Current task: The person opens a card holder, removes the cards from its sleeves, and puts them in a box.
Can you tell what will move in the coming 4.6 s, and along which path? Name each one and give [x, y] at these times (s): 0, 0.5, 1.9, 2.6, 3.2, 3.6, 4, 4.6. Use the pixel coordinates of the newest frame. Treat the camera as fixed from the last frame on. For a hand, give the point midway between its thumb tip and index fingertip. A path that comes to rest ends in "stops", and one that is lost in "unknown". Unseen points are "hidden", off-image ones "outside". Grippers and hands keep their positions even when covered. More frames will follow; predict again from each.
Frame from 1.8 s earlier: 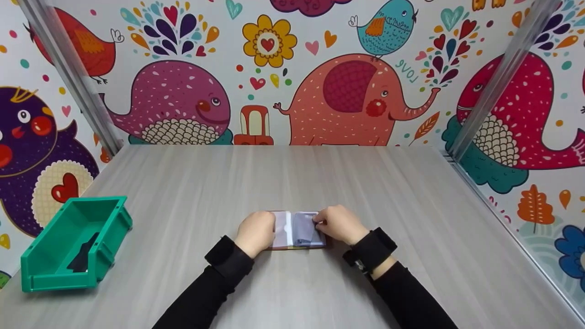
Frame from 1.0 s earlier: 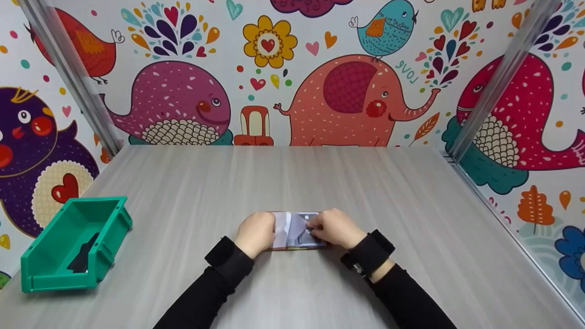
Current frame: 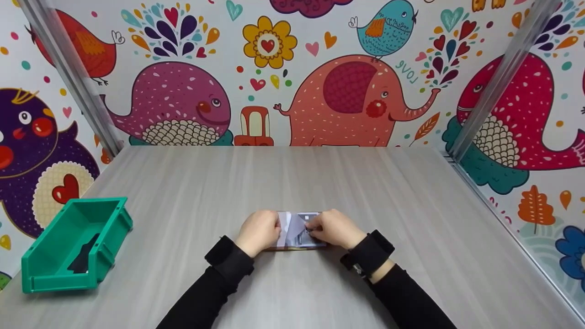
left hand: [274, 234] [293, 231] [293, 236] [287, 234] [283, 227] [272, 229] [268, 234] [266, 236]
right hand: [308, 235] [309, 235] [309, 236] [307, 233] [313, 224] [316, 223] stops

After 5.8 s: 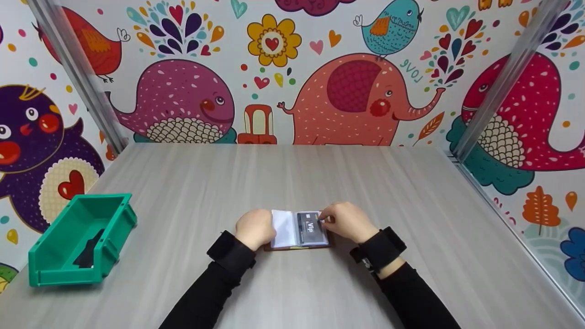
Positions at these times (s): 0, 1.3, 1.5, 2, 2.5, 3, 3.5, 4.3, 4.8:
left hand: [268, 235] [285, 233] [289, 235] [292, 241] stops

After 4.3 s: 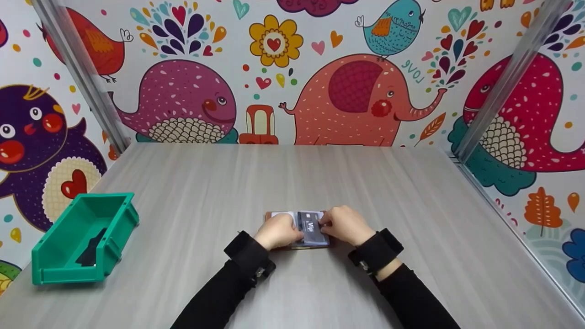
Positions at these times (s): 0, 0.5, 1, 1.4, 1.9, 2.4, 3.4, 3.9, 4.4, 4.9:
black VIP card: [311, 228] [311, 227] [310, 227] [307, 227] [302, 227] [297, 226] [290, 226] [283, 223] [248, 206] [210, 194]
left hand: [296, 239] [297, 239] [297, 240] [296, 241] [289, 241] [283, 238] [271, 237] [263, 236] [231, 223] [193, 214]

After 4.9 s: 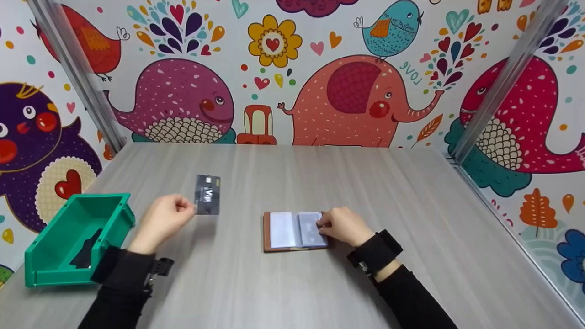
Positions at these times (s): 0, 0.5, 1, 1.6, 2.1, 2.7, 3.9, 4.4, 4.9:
black VIP card: [207, 195] [167, 193] [122, 199] [84, 206] hidden hidden hidden hidden hidden
left hand: [190, 214] [151, 215] [105, 223] [66, 233] [75, 231] [83, 227] [168, 211] [204, 210] [235, 219]

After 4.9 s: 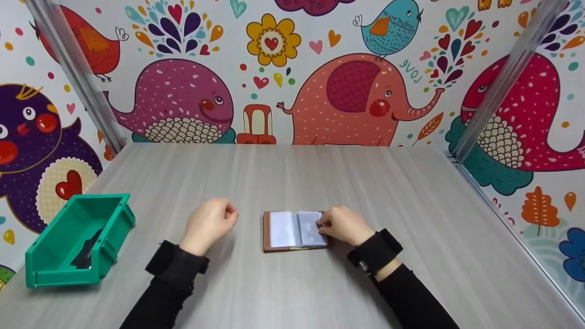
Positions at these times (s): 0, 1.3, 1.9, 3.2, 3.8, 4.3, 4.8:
left hand: [234, 219] [268, 241] stops

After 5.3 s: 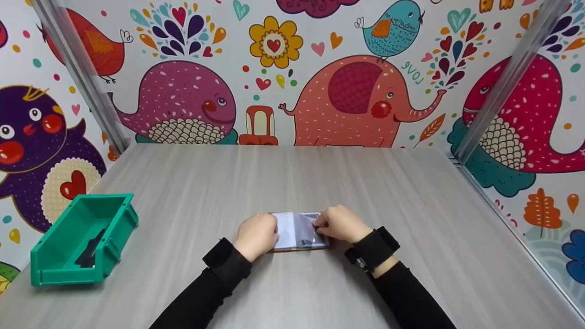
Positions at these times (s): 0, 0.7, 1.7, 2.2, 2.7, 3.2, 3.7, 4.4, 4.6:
left hand: [273, 239] [305, 236] [311, 242] [308, 239] [307, 238] [308, 237] [298, 232] [276, 233] [273, 234]
right hand: [315, 232] [317, 233] [318, 237] [318, 236] [318, 234] [317, 228] [322, 221] stops

